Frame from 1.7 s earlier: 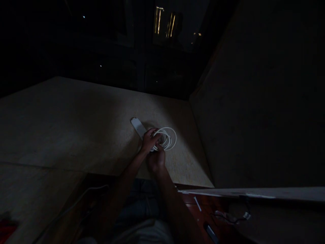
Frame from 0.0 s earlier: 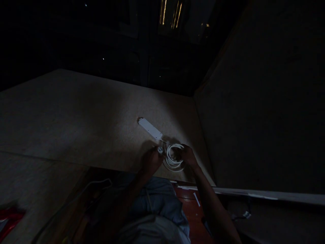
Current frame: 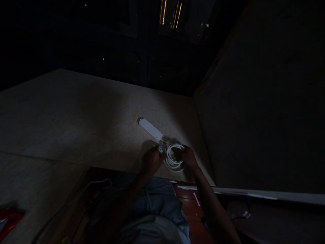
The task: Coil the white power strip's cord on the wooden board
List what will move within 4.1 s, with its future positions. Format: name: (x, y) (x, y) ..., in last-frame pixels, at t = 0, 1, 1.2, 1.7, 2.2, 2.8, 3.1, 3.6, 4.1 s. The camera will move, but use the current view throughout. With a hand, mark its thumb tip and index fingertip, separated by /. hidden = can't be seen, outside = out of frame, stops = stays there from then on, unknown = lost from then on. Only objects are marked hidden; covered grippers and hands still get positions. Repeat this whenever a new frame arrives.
white power strip with cord: (150, 129) (175, 133) (183, 131) (187, 131) (186, 130) (186, 129) (186, 130) (190, 129) (198, 131)
left hand: (163, 155)/(162, 149) (195, 157)/(196, 147) (197, 156)/(201, 151) (199, 157)/(202, 151) (195, 155)/(199, 150) (193, 155)/(194, 152) (195, 155)/(194, 148) (194, 136)/(191, 129) (198, 136)/(198, 132)
right hand: (176, 149)/(175, 150) (200, 158)/(197, 158) (202, 161)/(202, 158) (201, 166)/(204, 159) (203, 165)/(204, 156) (203, 167)/(202, 157) (199, 163)/(204, 156) (198, 165)/(202, 158) (201, 163)/(205, 160)

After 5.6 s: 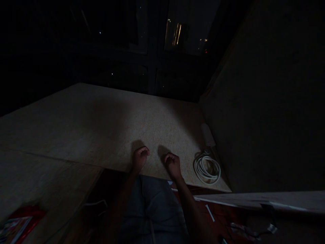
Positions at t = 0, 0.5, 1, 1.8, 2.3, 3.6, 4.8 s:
white power strip with cord: (208, 135) (208, 135) (208, 135) (197, 137) (159, 127) (157, 126) (157, 128)
left hand: (146, 153)/(147, 156) (146, 153)/(147, 156) (147, 151)/(147, 154) (148, 151)/(150, 153) (144, 155)/(141, 146) (149, 151)/(149, 149) (149, 156)/(147, 154)
right hand: (168, 160)/(165, 163) (167, 160)/(164, 163) (197, 165)/(193, 162) (184, 155)/(184, 151) (150, 149)/(148, 145) (168, 152)/(167, 149) (175, 152)/(174, 148)

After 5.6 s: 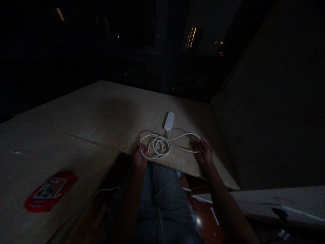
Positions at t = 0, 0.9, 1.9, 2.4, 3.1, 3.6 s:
left hand: (143, 143)/(141, 144) (132, 113)/(131, 123) (176, 147)/(180, 145) (182, 158)/(185, 157) (177, 151)/(179, 153) (161, 142)/(162, 146)
right hand: (201, 140)/(201, 140) (205, 138)/(206, 138) (201, 141)/(201, 139) (203, 143)/(207, 136) (192, 150)/(188, 148) (201, 152)/(197, 156)

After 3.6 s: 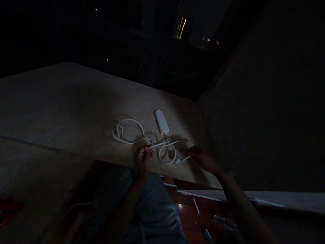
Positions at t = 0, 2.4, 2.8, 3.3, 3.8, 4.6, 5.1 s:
left hand: (147, 147)/(149, 150) (118, 141)/(110, 137) (118, 133)/(113, 133) (113, 138)/(113, 136) (118, 143)/(114, 139) (130, 149)/(132, 147) (139, 152)/(139, 143)

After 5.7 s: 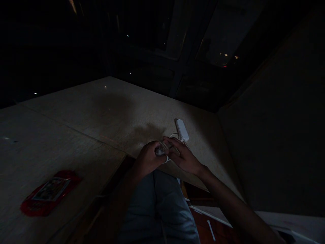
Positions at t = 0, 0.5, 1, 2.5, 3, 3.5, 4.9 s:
white power strip with cord: (182, 129) (181, 129) (181, 129) (214, 133) (210, 135) (209, 138) (205, 135)
left hand: (165, 155)/(165, 152) (157, 150)/(155, 148) (147, 131)/(141, 126) (91, 125)/(73, 131) (141, 158)/(133, 153) (157, 146)/(156, 157) (118, 137)/(124, 148)
right hand: (166, 151)/(162, 138) (170, 146)/(163, 146) (181, 154)/(175, 148) (213, 141)/(211, 142) (200, 138)/(199, 142) (192, 151)/(185, 137) (170, 127)/(167, 126)

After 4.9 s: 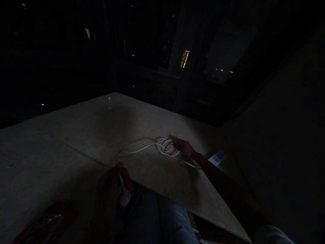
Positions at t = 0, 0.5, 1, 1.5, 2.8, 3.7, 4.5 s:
white power strip with cord: (217, 159) (217, 158) (215, 161) (227, 175) (224, 192) (253, 177) (245, 179)
left hand: (123, 165)/(129, 176) (174, 169)/(173, 170) (198, 183)/(188, 173) (197, 171)/(194, 169) unknown
right hand: (175, 145)/(172, 143) (213, 159)/(207, 150) (215, 161)/(210, 156) (220, 168)/(214, 163) (224, 200)/(219, 186) (259, 187)/(255, 173) (254, 188)/(247, 174)

